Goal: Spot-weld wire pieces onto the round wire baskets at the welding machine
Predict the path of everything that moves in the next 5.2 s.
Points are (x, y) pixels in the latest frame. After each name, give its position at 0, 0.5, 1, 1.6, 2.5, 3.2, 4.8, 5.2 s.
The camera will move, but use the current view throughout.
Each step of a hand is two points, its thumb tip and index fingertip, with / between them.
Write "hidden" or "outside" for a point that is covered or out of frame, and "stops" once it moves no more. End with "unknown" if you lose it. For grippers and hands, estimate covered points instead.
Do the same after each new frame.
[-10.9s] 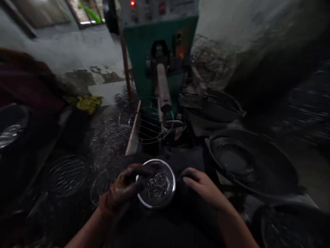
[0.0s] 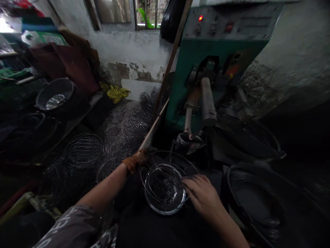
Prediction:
round wire basket: (169, 176) (181, 172) (182, 166) (188, 156) (185, 150) (186, 150) (189, 151) (189, 145)
left hand: (151, 152)/(154, 151) (163, 156)/(163, 147) (160, 170)/(164, 160) (173, 160)/(176, 152) (175, 155)/(176, 148) (175, 150)/(175, 139) (180, 156)/(176, 153) (183, 151)/(181, 144)
right hand: (188, 184)/(181, 184) (194, 182)/(189, 182) (209, 159)/(207, 163) (207, 147)/(205, 152) (198, 154)/(195, 154) (198, 157)/(194, 155) (196, 153)/(197, 156) (198, 147)/(198, 150)

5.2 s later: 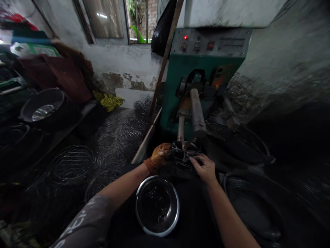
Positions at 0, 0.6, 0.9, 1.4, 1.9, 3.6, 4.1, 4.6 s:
round wire basket: (183, 155) (182, 152) (182, 151) (182, 150) (183, 150) (187, 156) (176, 152) (175, 151)
left hand: (176, 162)/(175, 154) (175, 155)/(174, 149) (175, 155)/(175, 148) (175, 155)/(174, 149) (174, 155)/(173, 149) (171, 157)/(173, 149) unknown
right hand: (191, 157)/(191, 160) (190, 152)/(190, 154) (190, 152)/(191, 154) (190, 152)/(191, 154) (190, 153)/(191, 155) (206, 162)/(200, 160) (192, 153)/(187, 152) (191, 152)/(188, 151)

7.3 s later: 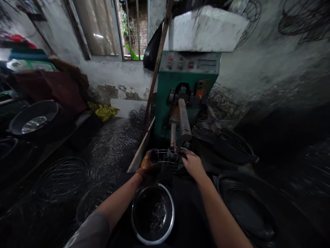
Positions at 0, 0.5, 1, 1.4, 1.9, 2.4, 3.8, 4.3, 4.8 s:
round wire basket: (168, 157) (168, 156) (178, 158) (174, 159) (168, 156) (170, 156) (167, 158) (168, 157) (177, 158)
left hand: (159, 161)/(157, 151) (160, 159)/(157, 149) (169, 163)/(170, 147) (162, 162)/(163, 152) (159, 161)/(158, 149) unknown
right hand: (183, 156)/(179, 152) (181, 154)/(177, 151) (192, 161)/(190, 156) (189, 159)/(186, 156) (183, 154)/(179, 151) (185, 155)/(181, 151) (183, 156)/(179, 152) (182, 154)/(178, 151) (194, 160)/(191, 151)

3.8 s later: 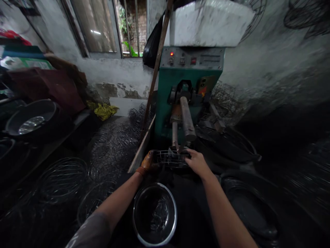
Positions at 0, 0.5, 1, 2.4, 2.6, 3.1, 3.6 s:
round wire basket: (169, 158) (170, 157) (179, 158) (173, 157) (181, 157) (180, 157) (171, 159)
left hand: (162, 163)/(158, 152) (161, 162)/(158, 151) (166, 165)/(164, 146) (162, 163)/(159, 147) (166, 164)/(164, 145) (171, 163)/(170, 148) (162, 164)/(159, 150)
right hand: (185, 156)/(181, 151) (184, 154)/(180, 151) (196, 159)/(193, 151) (191, 157)/(188, 149) (199, 161)/(195, 151) (194, 159)/(190, 157) (186, 157)/(182, 152)

